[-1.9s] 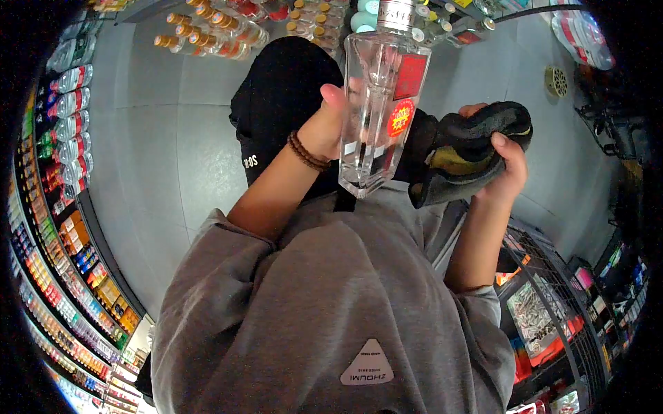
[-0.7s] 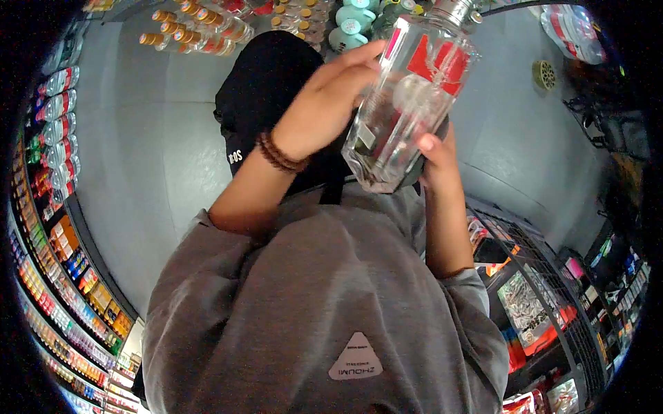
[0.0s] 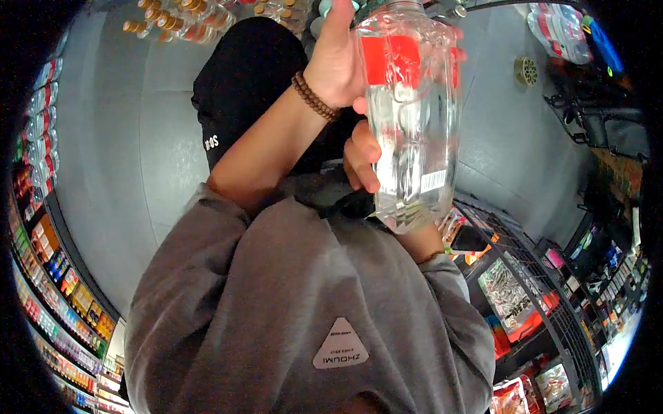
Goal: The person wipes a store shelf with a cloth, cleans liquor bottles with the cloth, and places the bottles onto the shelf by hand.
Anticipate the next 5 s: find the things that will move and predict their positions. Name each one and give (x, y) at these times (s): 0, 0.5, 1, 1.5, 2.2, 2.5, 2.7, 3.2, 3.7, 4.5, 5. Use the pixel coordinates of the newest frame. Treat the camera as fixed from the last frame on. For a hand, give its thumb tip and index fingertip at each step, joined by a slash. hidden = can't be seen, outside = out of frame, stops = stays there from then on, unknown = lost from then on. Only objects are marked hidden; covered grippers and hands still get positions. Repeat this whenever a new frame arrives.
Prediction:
clear square liquor bottle with red label: (410, 116) (401, 93) (347, 52) (320, 27) (306, 28) (330, 15) (373, 7) (553, 9) hidden hidden hidden
dark grey and yellow cloth: (337, 191) (359, 174) (466, 129) (389, 121) (403, 83) (395, 80) stops
left hand: outside outside/(401, 7) outside outside outside outside (410, 3)/outside unknown
right hand: (452, 137)/(355, 109) (427, 114)/(354, 101) (515, 106)/(492, 89) (366, 129)/(377, 109) (417, 78)/(427, 71) (417, 66)/(439, 48) (361, 72)/(415, 23) (530, 46)/(559, 22) unknown

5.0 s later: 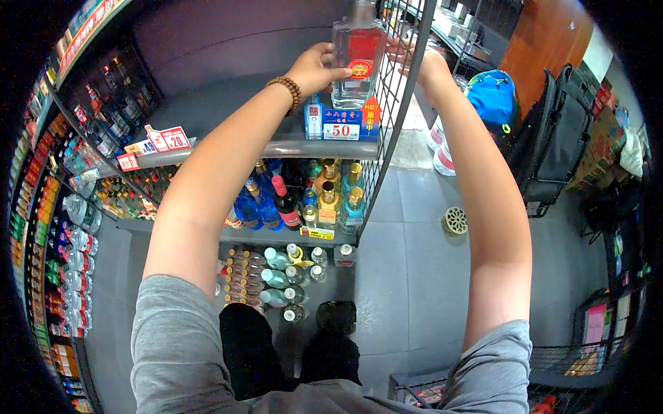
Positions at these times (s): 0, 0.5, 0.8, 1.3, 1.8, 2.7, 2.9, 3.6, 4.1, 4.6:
clear square liquor bottle with red label: (345, 255) (345, 255) (345, 255) (345, 255) (345, 255) (345, 255) (345, 255) (342, 256) (344, 272) (316, 326)
left hand: (349, 73)/(329, 46) (353, 72)/(334, 42) (354, 74)/(335, 47) (355, 72)/(334, 45) (350, 70)/(326, 50) (305, 72)/(315, 93) (226, 132)/(238, 146) (304, 348)/(304, 333) (309, 342)/(309, 328) (312, 345)/(311, 318)
right hand: (404, 51)/(388, 42) (406, 53)/(388, 42) (405, 44)/(390, 41) (401, 47)/(389, 44) (411, 45)/(398, 42) (442, 136)/(432, 135) (408, 225)/(406, 225) (342, 264)/(352, 246) (342, 278)/(353, 263) (317, 339)/(325, 307)

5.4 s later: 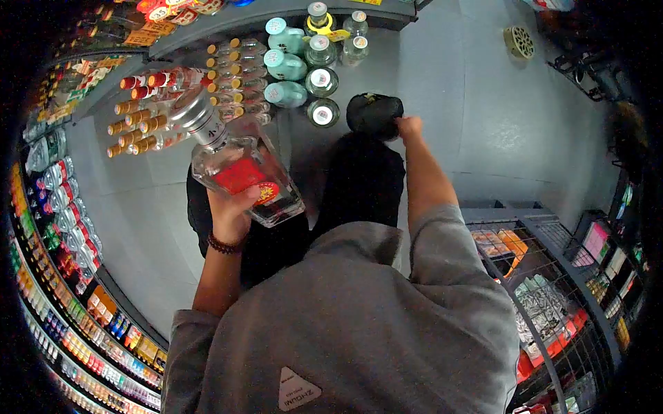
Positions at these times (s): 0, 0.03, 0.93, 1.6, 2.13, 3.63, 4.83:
clear square liquor bottle with red label: (245, 171) (245, 171) (316, 271) (300, 392) outside (251, 310) (177, 280)
dark grey and yellow cloth: (374, 115) (374, 115) (409, 254) (322, 225) (311, 313) (398, 250) (385, 113)
left hand: (257, 188)/(234, 149) (258, 189)/(234, 149) (350, 278)/(341, 203) (293, 344)/(359, 340) (260, 364)/(322, 379) (203, 282)/(281, 243) (164, 264)/(158, 265)
right hand: (395, 118)/(398, 119) (395, 121)/(398, 123) (350, 285)/(380, 259) (421, 332)/(409, 283) (363, 412)/(353, 352) (479, 282)/(424, 324) (426, 112)/(415, 108)

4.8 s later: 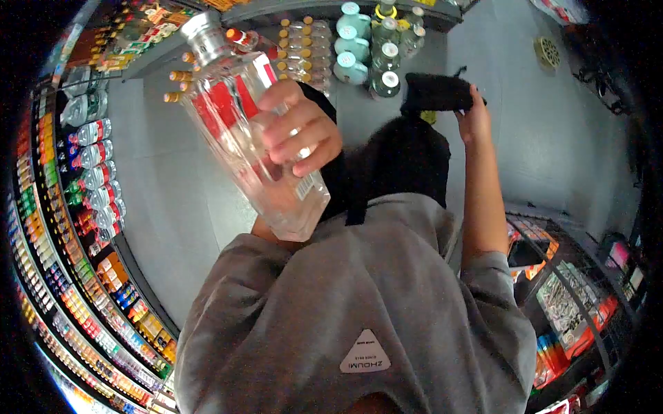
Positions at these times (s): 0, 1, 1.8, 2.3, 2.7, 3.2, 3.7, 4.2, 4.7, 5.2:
clear square liquor bottle with red label: (257, 140) (374, 23) hidden hidden hidden hidden hidden hidden hidden hidden
left hand: (251, 119)/(258, 97) (371, 65)/outside unknown
right hand: (475, 86)/(465, 85) (448, 85)/outside unknown

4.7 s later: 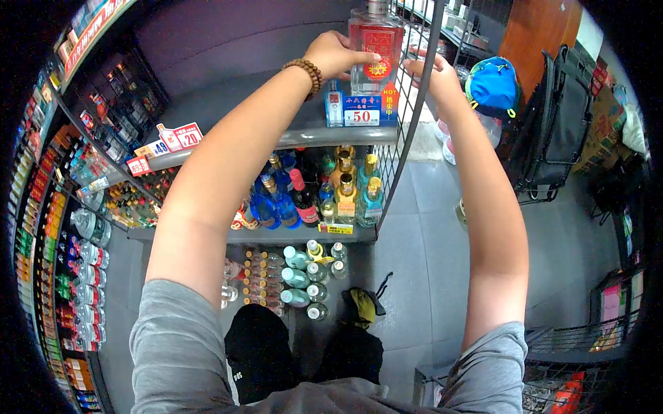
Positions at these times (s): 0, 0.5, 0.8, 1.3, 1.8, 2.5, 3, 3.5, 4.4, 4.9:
right hand: (405, 62)/(412, 54) (407, 64)/(408, 58) (427, 62)/(415, 58) (426, 54)/(408, 54) (426, 53)/(408, 54) (439, 54)/(414, 52) (397, 74)/(410, 66) (396, 70)/(415, 77) (410, 70)/(416, 74) (405, 69)/(416, 73)

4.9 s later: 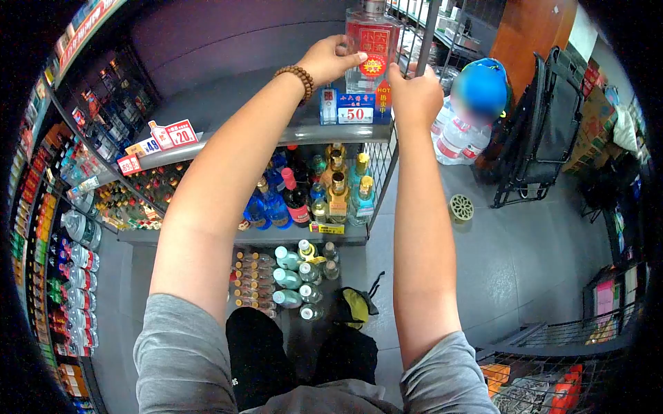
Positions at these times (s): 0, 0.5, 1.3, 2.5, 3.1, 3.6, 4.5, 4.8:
left hand: (365, 58)/(348, 42) (369, 58)/(353, 45) (370, 59)/(353, 44) (356, 58)/(349, 46) (355, 5)/(352, 3) outside (363, 5)/outside (360, 4)/outside

